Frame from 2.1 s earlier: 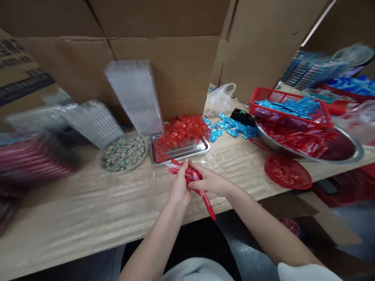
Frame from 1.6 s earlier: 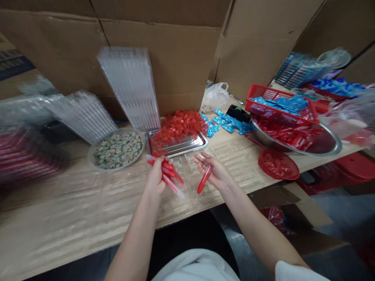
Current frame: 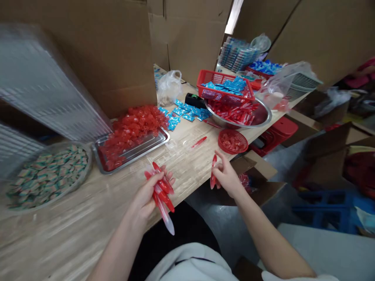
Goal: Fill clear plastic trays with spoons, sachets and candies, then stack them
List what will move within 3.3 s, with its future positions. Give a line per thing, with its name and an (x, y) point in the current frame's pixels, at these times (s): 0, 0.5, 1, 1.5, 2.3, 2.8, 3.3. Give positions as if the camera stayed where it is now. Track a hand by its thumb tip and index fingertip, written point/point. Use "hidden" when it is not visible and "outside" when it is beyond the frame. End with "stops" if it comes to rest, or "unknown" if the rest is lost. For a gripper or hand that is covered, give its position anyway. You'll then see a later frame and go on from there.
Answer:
first bunch of red plastic spoons: (160, 193) (152, 189) (132, 184) (149, 201) (145, 204) (92, 260) (115, 230)
red plastic spoon: hidden hidden hidden (172, 169) (186, 185) stops
left hand: (164, 173)/(165, 167) (165, 170)/(166, 170) (147, 165)/(146, 162) (157, 174)/(158, 172) (142, 181)/(138, 171) (62, 228)/(71, 220) (86, 205)/(93, 196)
right hand: (212, 169)/(214, 152) (210, 162)/(211, 156) (178, 147)/(180, 150) (172, 156)/(168, 162) (162, 197)/(157, 193) (140, 188)/(134, 186) (116, 223)/(123, 223)

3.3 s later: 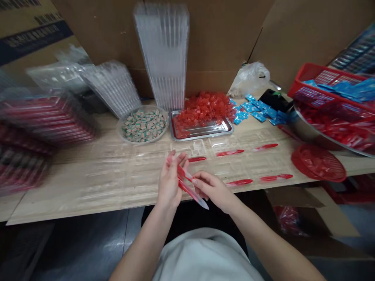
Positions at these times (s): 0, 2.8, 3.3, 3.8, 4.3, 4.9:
second bunch of red plastic spoons: hidden hidden (299, 118) (162, 178) (143, 202) (84, 189)

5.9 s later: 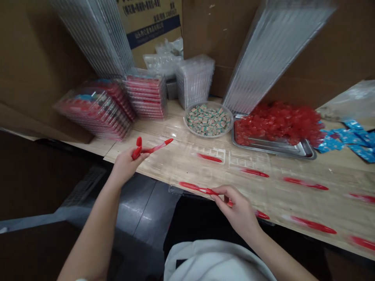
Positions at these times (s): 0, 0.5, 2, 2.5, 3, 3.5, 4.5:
second bunch of red plastic spoons: (139, 150) (160, 134) (127, 156) (263, 187) hidden hidden hidden
red plastic spoon: (198, 188) (184, 191) (188, 188) (195, 190) (195, 190) (195, 190) (205, 186)
red plastic spoon: (159, 146) (170, 142) stops
clear plastic tray: (196, 183) (187, 187) (190, 182) (203, 181) (203, 181) (203, 181) (203, 177)
clear plastic tray: (249, 204) (249, 204) (249, 204) (249, 204) (249, 204) (249, 204) (243, 199)
left hand: (150, 155)/(150, 151) (160, 136)/(161, 134) (135, 157)/(136, 152) (245, 197)/(254, 168) unknown
right hand: (213, 196)/(212, 195) (204, 197)/(198, 194) (211, 193)/(204, 188) (274, 187)/(264, 187) outside outside (229, 203)/(221, 193)

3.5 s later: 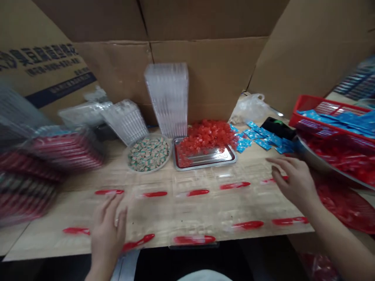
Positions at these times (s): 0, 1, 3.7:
red plastic spoon: (138, 242) (145, 236) (145, 238)
left hand: (124, 210)/(122, 196) (143, 237)/(142, 220) (217, 168)/(212, 159)
right hand: (277, 167)/(271, 160) (177, 240)/(167, 232) (219, 175)/(218, 164)

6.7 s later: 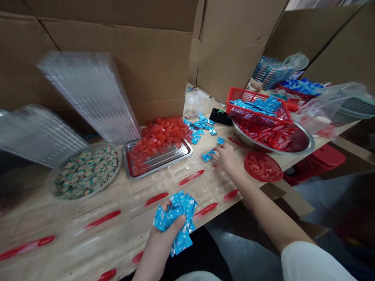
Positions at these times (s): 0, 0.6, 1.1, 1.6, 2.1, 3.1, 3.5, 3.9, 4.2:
bunch of blue sachets: (177, 220) (182, 223) (178, 225) (168, 231) (153, 234) (76, 263) (121, 261) (91, 260) (90, 261)
blue sachet: hidden hidden hidden (194, 195) (183, 201) stops
blue sachet: hidden hidden hidden hidden (188, 172) (180, 168) stops
blue sachet: hidden hidden hidden hidden hidden (144, 184) (136, 188) stops
blue sachet: hidden hidden hidden hidden hidden hidden hidden (166, 207) (134, 230)
left hand: (186, 213)/(176, 201) (191, 220)/(183, 206) (191, 220)/(182, 207) (179, 225)/(171, 214) (168, 222)/(163, 213) (100, 241)/(97, 231) (134, 256)/(137, 244) (90, 247)/(102, 243) (96, 264)/(101, 255)
right hand: (212, 154)/(212, 152) (191, 203)/(189, 202) (226, 171)/(228, 174) (200, 190)/(199, 182) (189, 167)/(189, 161) (148, 180)/(151, 175) (118, 230)/(117, 221) (165, 198)/(165, 191) (141, 230)/(140, 221)

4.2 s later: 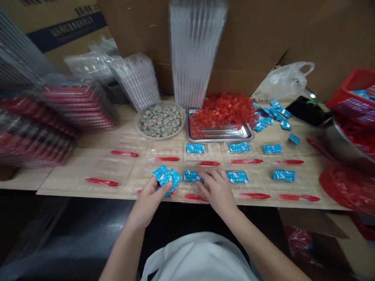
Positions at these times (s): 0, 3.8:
left hand: (173, 182)/(172, 179) (122, 168)/(125, 161)
right hand: (199, 179)/(198, 173) (157, 175)/(156, 171)

